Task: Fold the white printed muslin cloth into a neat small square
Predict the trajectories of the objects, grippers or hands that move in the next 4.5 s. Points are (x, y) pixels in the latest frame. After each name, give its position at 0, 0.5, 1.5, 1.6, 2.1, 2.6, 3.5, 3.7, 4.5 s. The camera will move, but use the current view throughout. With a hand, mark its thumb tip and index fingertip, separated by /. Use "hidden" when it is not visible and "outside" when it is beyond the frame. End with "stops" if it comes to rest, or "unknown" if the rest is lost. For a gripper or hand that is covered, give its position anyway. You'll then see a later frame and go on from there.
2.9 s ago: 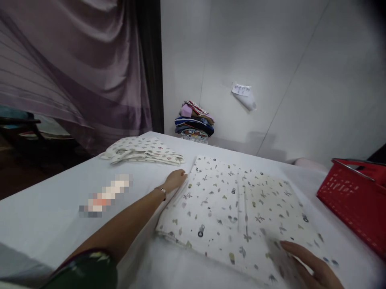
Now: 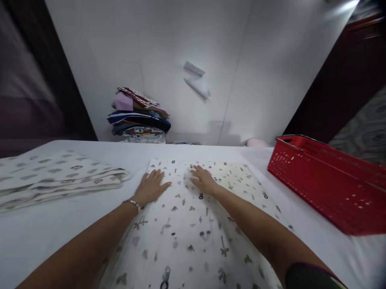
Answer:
white printed muslin cloth: (196, 217) (200, 207) (210, 216) (213, 216) (211, 224) (209, 222) (213, 229) (215, 227) (200, 215)
left hand: (169, 184)/(163, 174) (167, 184)/(163, 173) (151, 238)/(150, 215) (141, 271)/(143, 236) outside/(137, 283) outside/(133, 283) outside outside (168, 178)/(162, 169)
right hand: (191, 180)/(191, 172) (232, 169)/(235, 166) (281, 225)/(277, 212) (294, 244)/(286, 226) (311, 286)/(292, 267) (313, 285)/(294, 264) (320, 283)/(295, 263) (318, 285)/(294, 265) (188, 175)/(191, 167)

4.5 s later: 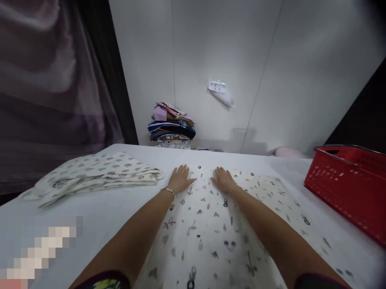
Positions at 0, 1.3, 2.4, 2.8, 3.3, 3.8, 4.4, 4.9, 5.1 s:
white printed muslin cloth: (223, 221) (223, 213) (233, 222) (248, 231) (255, 253) (259, 253) (260, 257) (258, 260) (255, 255)
left hand: (194, 180)/(189, 171) (197, 171)/(192, 164) (186, 221)/(186, 203) (168, 270)/(170, 249) outside/(154, 283) outside/(148, 279) outside outside outside
right hand: (212, 179)/(215, 171) (246, 175)/(250, 170) (304, 237)/(301, 222) outside/(298, 280) outside outside/(210, 282) outside outside outside

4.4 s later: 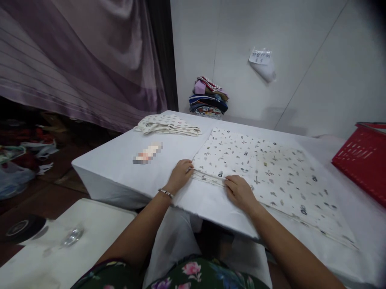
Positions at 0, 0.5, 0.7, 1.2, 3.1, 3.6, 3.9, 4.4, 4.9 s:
white printed muslin cloth: (261, 170) (259, 171) (258, 169) (254, 167) (250, 161) (251, 161) (259, 168) (250, 163) (247, 162)

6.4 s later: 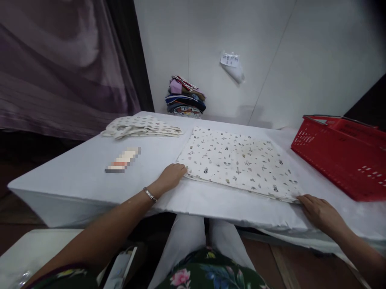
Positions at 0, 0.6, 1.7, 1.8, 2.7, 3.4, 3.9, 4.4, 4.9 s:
left hand: (179, 174)/(186, 174) (194, 180)/(196, 176) (213, 180)/(213, 181) (213, 180)/(212, 182) (212, 187)/(211, 187) (212, 186)/(212, 184) (208, 184)/(210, 184) (188, 177)/(192, 178) (176, 178)/(183, 179)
right hand: (306, 204)/(297, 200) (271, 199)/(264, 191) (236, 181)/(232, 181) (235, 182)/(232, 181) (232, 190)/(228, 185) (229, 186)/(221, 181) (225, 184)/(218, 182) (224, 185)/(217, 185) (222, 187)/(215, 185)

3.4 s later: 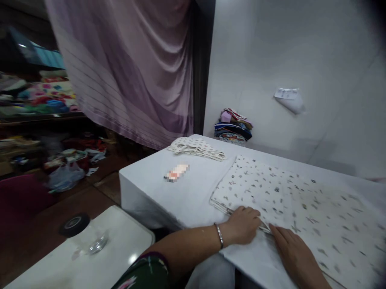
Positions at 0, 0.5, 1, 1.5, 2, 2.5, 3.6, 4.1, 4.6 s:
white printed muslin cloth: (289, 205) (290, 208) (288, 202) (285, 200) (284, 201) (278, 198) (274, 202) (266, 210) (271, 204)
left hand: (256, 229)/(257, 226) (251, 223)/(254, 226) (228, 205)/(233, 208) (216, 202)/(223, 206) (236, 203)/(237, 193) (233, 205)/(234, 193) (236, 168)/(231, 164) unknown
right hand: (281, 241)/(268, 227) (275, 235)/(265, 227) (273, 235)/(263, 230) (270, 237)/(260, 229) (270, 237)/(260, 226) (347, 280)/(348, 261) (376, 238)/(379, 233) (352, 191)/(356, 195) (349, 189)/(354, 188)

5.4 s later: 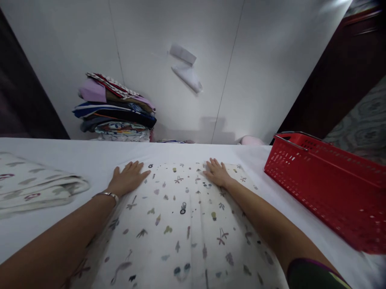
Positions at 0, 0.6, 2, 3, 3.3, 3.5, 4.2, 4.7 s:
white printed muslin cloth: (187, 226) (188, 225) (196, 241) outside outside outside outside (187, 268)
left hand: (148, 172)/(143, 164) (148, 172)/(143, 163) outside/(101, 271) outside outside unknown
right hand: (204, 172)/(207, 163) (225, 169)/(231, 163) (276, 257)/(269, 235) outside outside outside unknown

